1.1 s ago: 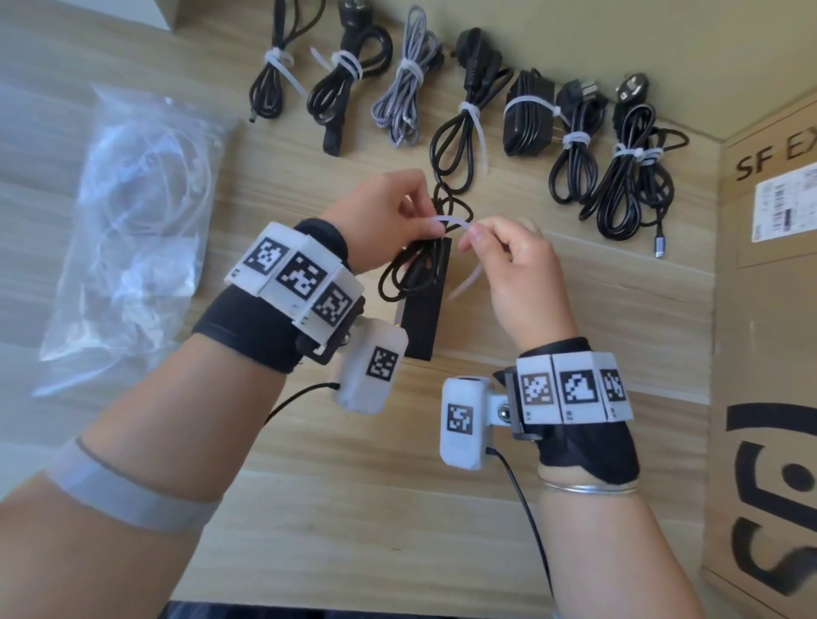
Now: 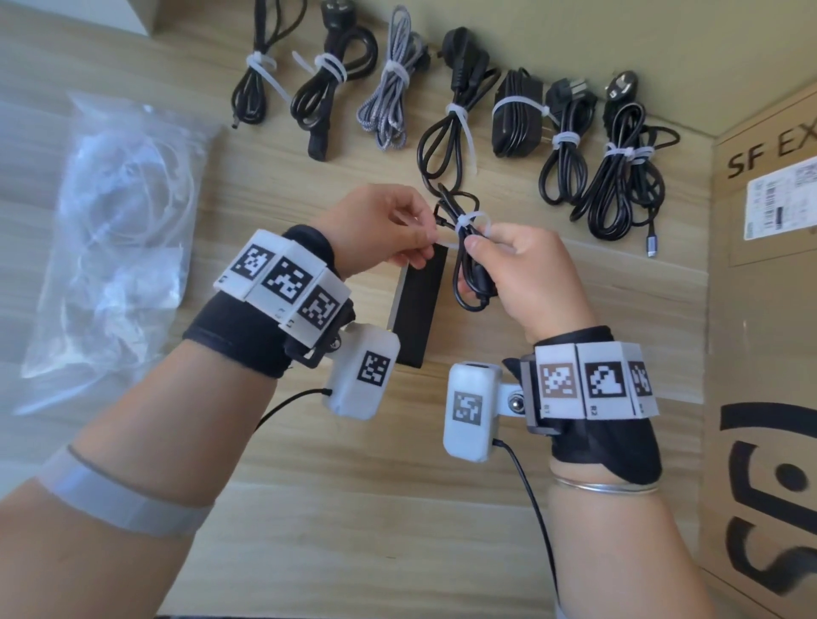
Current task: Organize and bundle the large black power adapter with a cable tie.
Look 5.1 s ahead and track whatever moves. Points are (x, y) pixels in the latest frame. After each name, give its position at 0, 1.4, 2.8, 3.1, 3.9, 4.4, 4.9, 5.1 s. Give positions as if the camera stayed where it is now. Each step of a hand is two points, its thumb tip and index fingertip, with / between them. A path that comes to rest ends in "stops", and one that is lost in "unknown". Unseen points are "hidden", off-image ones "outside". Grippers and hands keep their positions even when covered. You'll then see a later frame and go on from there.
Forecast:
large black power adapter with cord: (428, 283) (423, 286) (423, 287) (421, 288) (425, 284) (419, 285) (447, 281) (493, 281)
white cable tie: (465, 226) (466, 238) (468, 244) (476, 248) (466, 272) (453, 239) (475, 229) (542, 228)
left hand: (437, 233)/(438, 227) (441, 225)/(441, 228) (444, 230)/(437, 236) (465, 218)/(440, 180) (456, 227)/(467, 215) (449, 245)/(446, 151) (462, 234)/(457, 163) (512, 234)/(517, 159)
right hand: (464, 232)/(459, 254) (466, 249)/(453, 231) (456, 251)/(453, 240) (458, 247)/(458, 245) (458, 296)/(483, 320) (430, 274)/(442, 254) (443, 259)/(466, 212) (497, 259)/(520, 217)

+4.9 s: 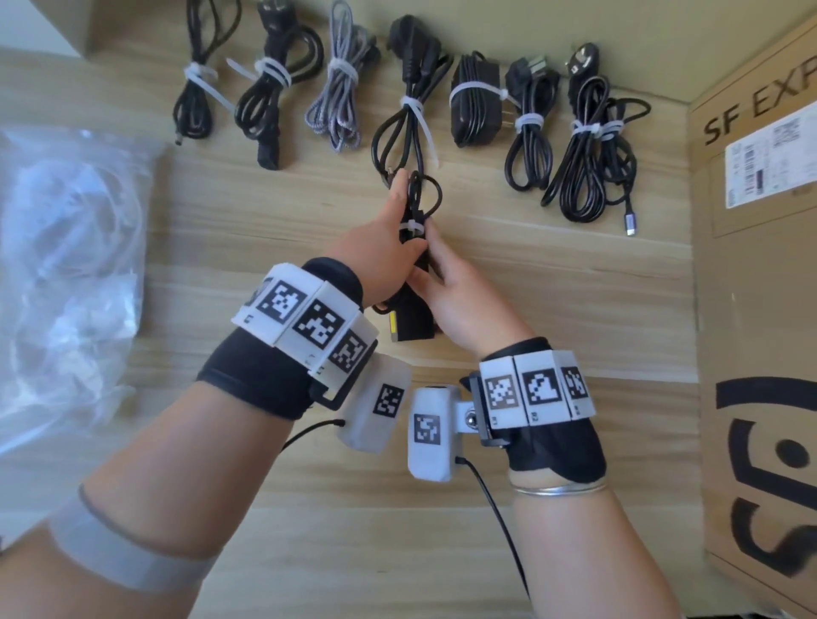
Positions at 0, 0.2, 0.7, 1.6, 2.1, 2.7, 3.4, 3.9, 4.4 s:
large black power adapter with cord: (414, 281) (461, 276) (614, 230) (664, 179) (669, 168) (658, 146) stops
white cable tie: (412, 228) (484, 220) (724, 152) (738, 94) (738, 88) (694, 89) (613, 92) hidden hidden
clear plastic bag of cable ties: (70, 274) (70, 274) (70, 274) (70, 274) (70, 274) (70, 274) (70, 274) (123, 272) (144, 252)
left hand: (418, 231)/(406, 158) (470, 226)/(468, 146) (658, 176)/(654, 85) (688, 155)/(673, 114) (685, 131)/(674, 101) (618, 106)/(618, 88) (226, 114)/(248, 112) (103, 171)/(120, 151) (95, 126)/(130, 112)
right hand: (401, 259)/(423, 207) (457, 254)/(481, 207) (643, 191)/(651, 152) (698, 134)/(687, 120) (711, 117)/(711, 98) (665, 112)/(628, 98) (256, 130)/(241, 119) (126, 178)/(137, 152) (160, 171)/(166, 142)

